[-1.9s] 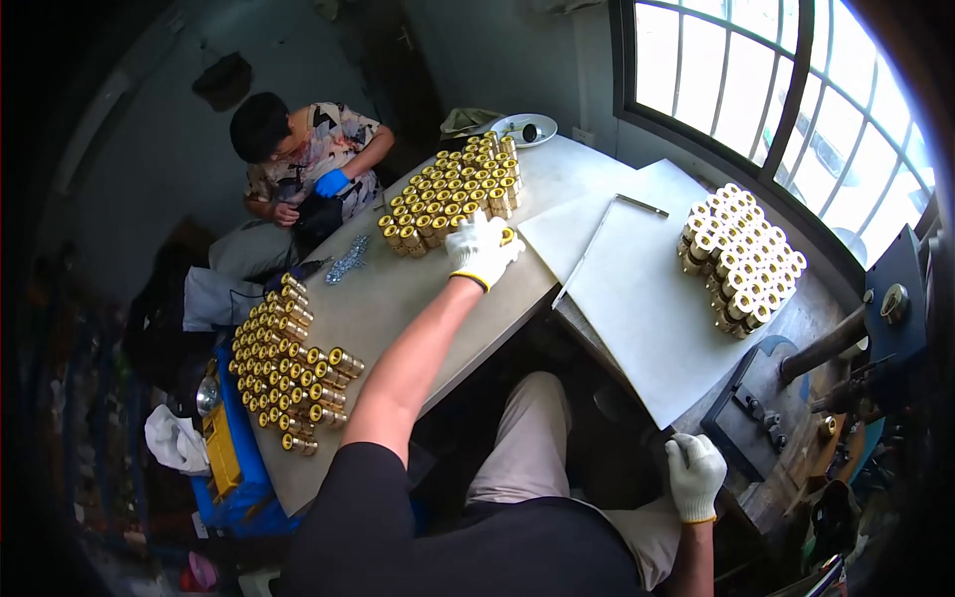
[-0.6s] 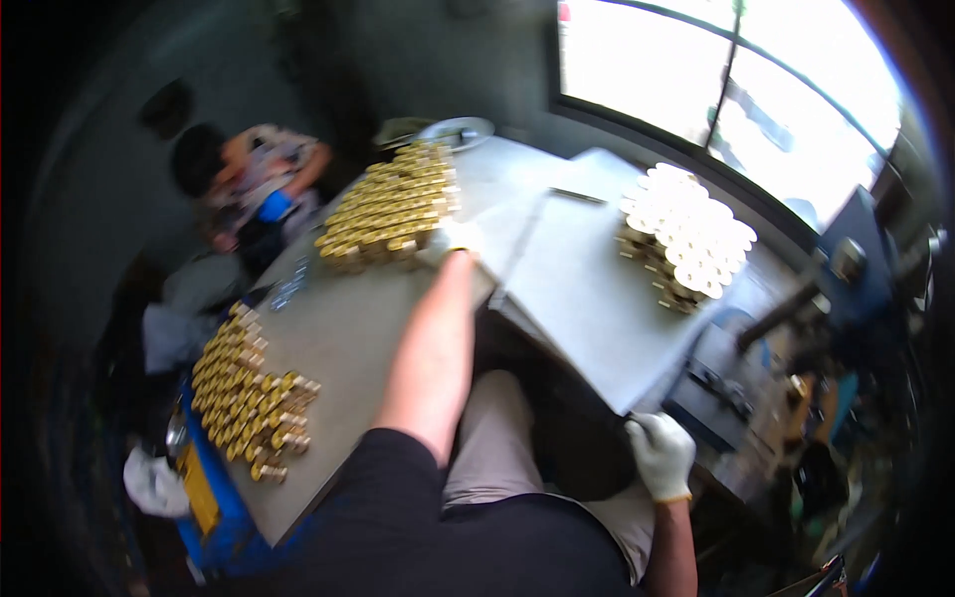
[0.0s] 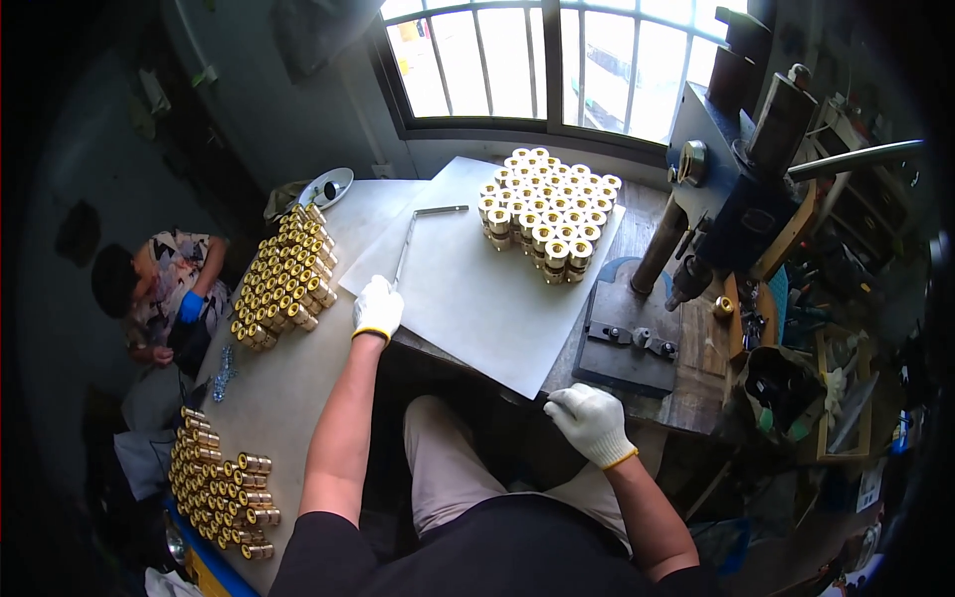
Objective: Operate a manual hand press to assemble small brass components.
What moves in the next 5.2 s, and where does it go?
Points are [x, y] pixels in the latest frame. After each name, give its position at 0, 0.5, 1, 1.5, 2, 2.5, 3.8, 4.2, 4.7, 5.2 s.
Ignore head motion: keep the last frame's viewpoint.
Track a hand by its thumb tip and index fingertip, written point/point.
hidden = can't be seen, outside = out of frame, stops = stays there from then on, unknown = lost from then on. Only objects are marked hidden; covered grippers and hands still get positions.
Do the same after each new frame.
L-shaped metal rod: [406, 248] [446, 250] [453, 275] [460, 326] [450, 288] [478, 280] [479, 305] [468, 257] stops
brass fitting: [500, 227] [500, 227] [502, 238] [509, 286] [523, 321] stops
brass fitting: hidden hidden [480, 238] [486, 286] [496, 314] stops
brass fitting: hidden hidden [471, 219] [474, 264] [487, 288] stops
brass fitting: hidden hidden [493, 216] [498, 262] [513, 289] stops
brass fitting: hidden hidden [515, 222] [523, 267] [541, 297] stops
left hand: [391, 291]/[385, 287] [437, 299]/[432, 276] [438, 325]/[436, 301] [454, 394]/[447, 365] [456, 348]/[452, 324] [479, 332]/[476, 305] [455, 348]/[464, 324] [452, 289]/[455, 288] [456, 278]/[450, 287] [439, 260]/[442, 273]
right hand: [550, 406]/[554, 400] [552, 405]/[558, 399] [552, 406]/[557, 400] [555, 402]/[560, 397] [567, 399]/[572, 393] [573, 390]/[576, 385] [579, 386]/[583, 383] [570, 390]/[573, 381] [582, 390]/[585, 385] [582, 392]/[589, 388]

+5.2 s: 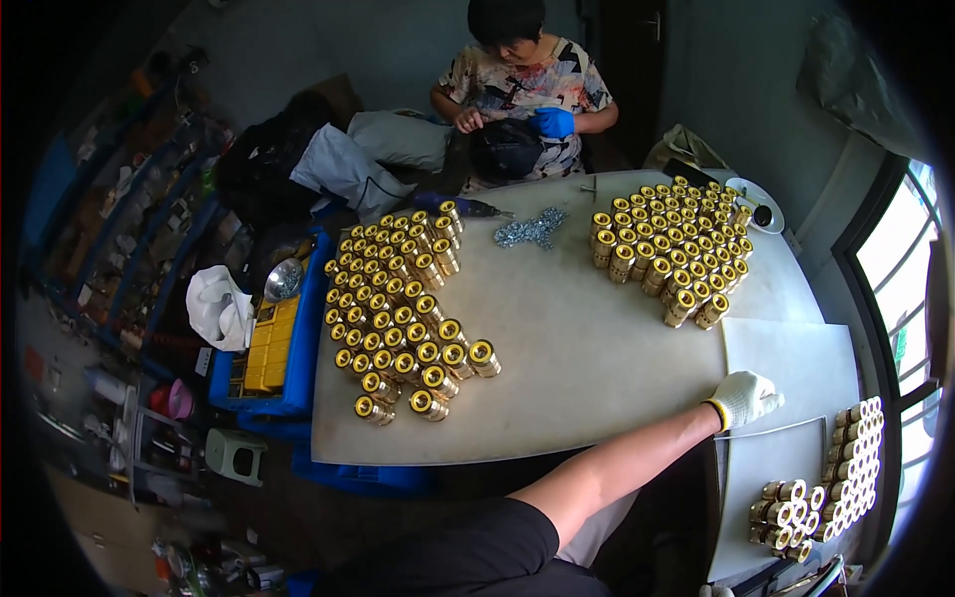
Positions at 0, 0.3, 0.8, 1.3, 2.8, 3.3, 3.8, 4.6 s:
left hand: [780, 399]/[765, 402] [778, 399]/[764, 401] [773, 401]/[765, 401] [774, 406]/[767, 407] [773, 406]/[766, 406] [773, 404]/[767, 403] [769, 405]/[763, 405] [784, 502]/[792, 488]
right hand: [706, 586]/[710, 587] [704, 586]/[707, 589] [706, 582]/[711, 581] [700, 590]/[707, 585] [706, 584]/[709, 587] [706, 582]/[712, 581] [695, 588]/[699, 595] [689, 577]/[691, 581]

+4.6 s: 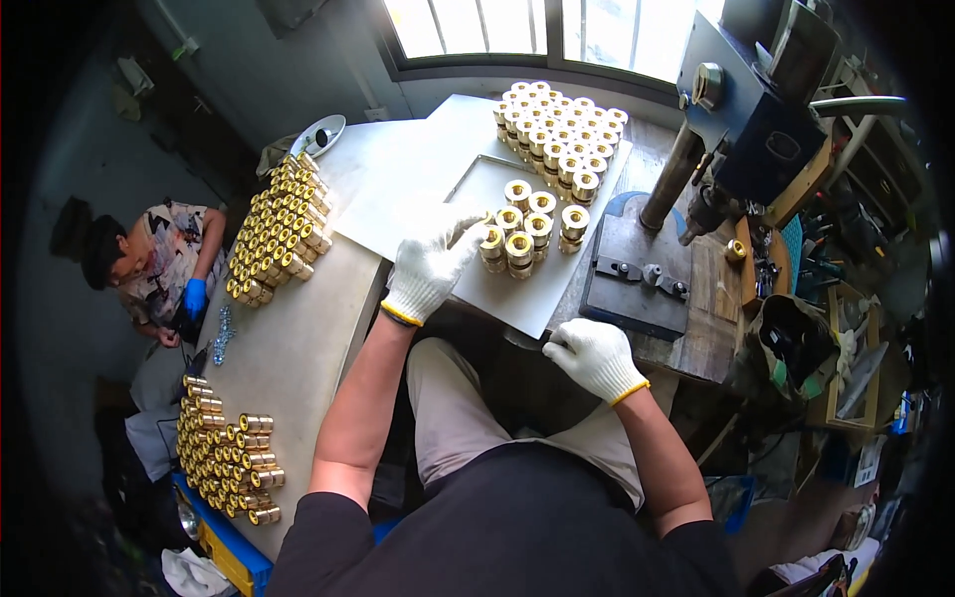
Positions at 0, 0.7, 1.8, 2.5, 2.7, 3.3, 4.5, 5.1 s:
press lever with red knob: [865, 104] [865, 104] [865, 104] hidden hidden [805, 243] [906, 237] [880, 97]
brass fitting: [519, 254] [514, 261] [662, 241] [663, 260] stops
brass fitting: [492, 246] [492, 246] [492, 246] [492, 246] [492, 246] [492, 246] [492, 246] [474, 266]
left hand: [480, 234]/[480, 219] [527, 281]/[518, 257] [673, 257]/[666, 219] [540, 396]/[539, 376] [548, 398]/[549, 378] [810, 470]/[861, 431] [513, 252]/[489, 224] [470, 277]/[456, 259]

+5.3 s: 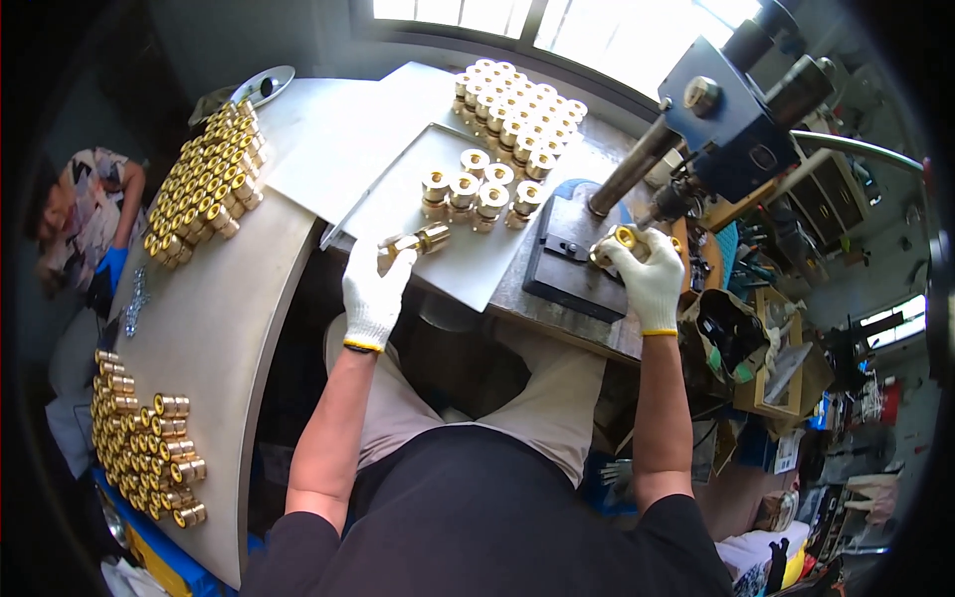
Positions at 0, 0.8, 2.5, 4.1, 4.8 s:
press lever with red knob: [868, 149] [868, 149] [857, 186] [866, 157] [849, 144]
brass fitting: [615, 245] [460, 243] [452, 247] stops
brass fitting: [419, 242] [414, 259] [607, 244] [607, 244] [614, 246]
brass fitting: [434, 191] [434, 191] [434, 191] [434, 191] [417, 219]
left hand: [410, 252]/[396, 237] [380, 278]/[372, 256] [558, 402]/[563, 376] [438, 196]/[443, 172] [397, 227]/[386, 209]
right hand: [609, 242]/[628, 237] [447, 255]/[462, 230] [907, 182]/[897, 211] [904, 204]/[902, 192] [610, 244]/[630, 240]

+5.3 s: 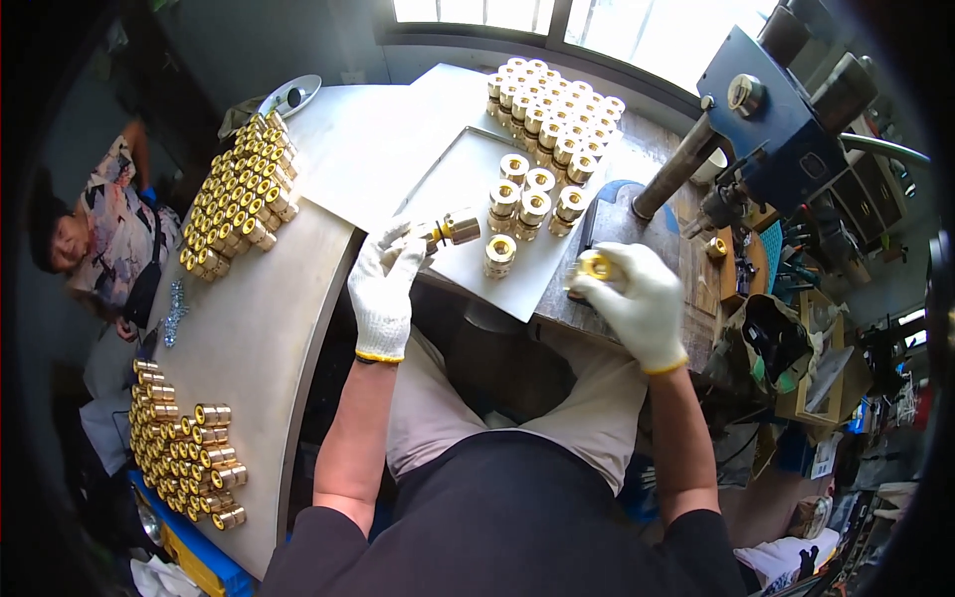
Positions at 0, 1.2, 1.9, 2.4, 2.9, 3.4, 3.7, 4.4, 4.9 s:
press lever with red knob: [892, 149] [892, 149] [863, 222] [834, 271] [789, 263] [901, 169] [894, 149] stops
brass fitting: [591, 272] [533, 253] stops
brass fitting: [449, 233] [658, 253] [658, 253] [658, 253] [658, 253] [658, 253] [658, 253] [636, 288] [532, 280]
left hand: [415, 243]/[408, 222] [681, 270]/[671, 211] [611, 421]/[622, 379] [823, 473]/[873, 417] [765, 455]/[802, 397] [557, 414]/[559, 400] [530, 423]/[531, 412] [532, 419]/[531, 407] [525, 316]/[527, 268]
right hand: [583, 277]/[602, 250] [640, 345]/[652, 324] unknown

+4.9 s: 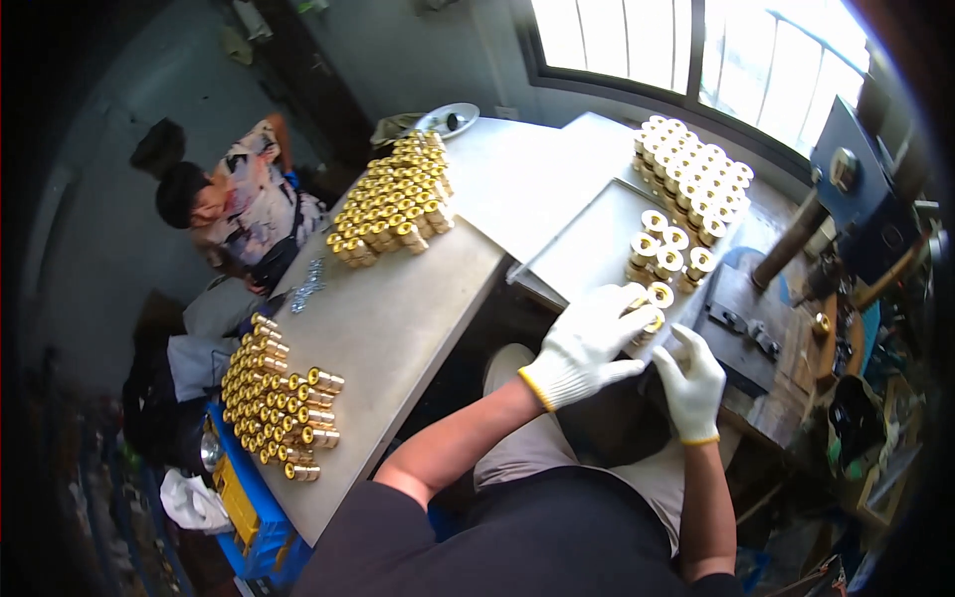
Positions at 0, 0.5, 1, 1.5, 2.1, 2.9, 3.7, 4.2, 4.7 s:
brass fitting: [630, 301] [620, 297] [484, 176] [435, 148] [457, 152] stops
brass fitting: [657, 298] [645, 284] [504, 170] [449, 141] [470, 147] stops
brass fitting: [648, 325] [640, 315] [505, 194] [457, 161] hidden hidden hidden hidden hidden
brass fitting: [640, 254] [640, 254] [640, 254] [640, 254] [640, 254] [621, 249] [734, 312] [760, 314] [760, 314]
left hand: [637, 357]/[645, 313] [643, 336]/[645, 321] [514, 189]/[505, 178] [466, 151]/[450, 146] [561, 163]/[561, 155] [614, 267]/[623, 241] [730, 313]/[727, 283] [701, 359]/[703, 315] [666, 456]/[675, 434]
right hand: [658, 350]/[676, 329] [687, 378]/[694, 362] [695, 388]/[698, 376] [695, 402]/[697, 391] [687, 375]/[689, 366] [683, 372]/[688, 361] [682, 371]/[686, 361] [738, 387]/[744, 375] unknown

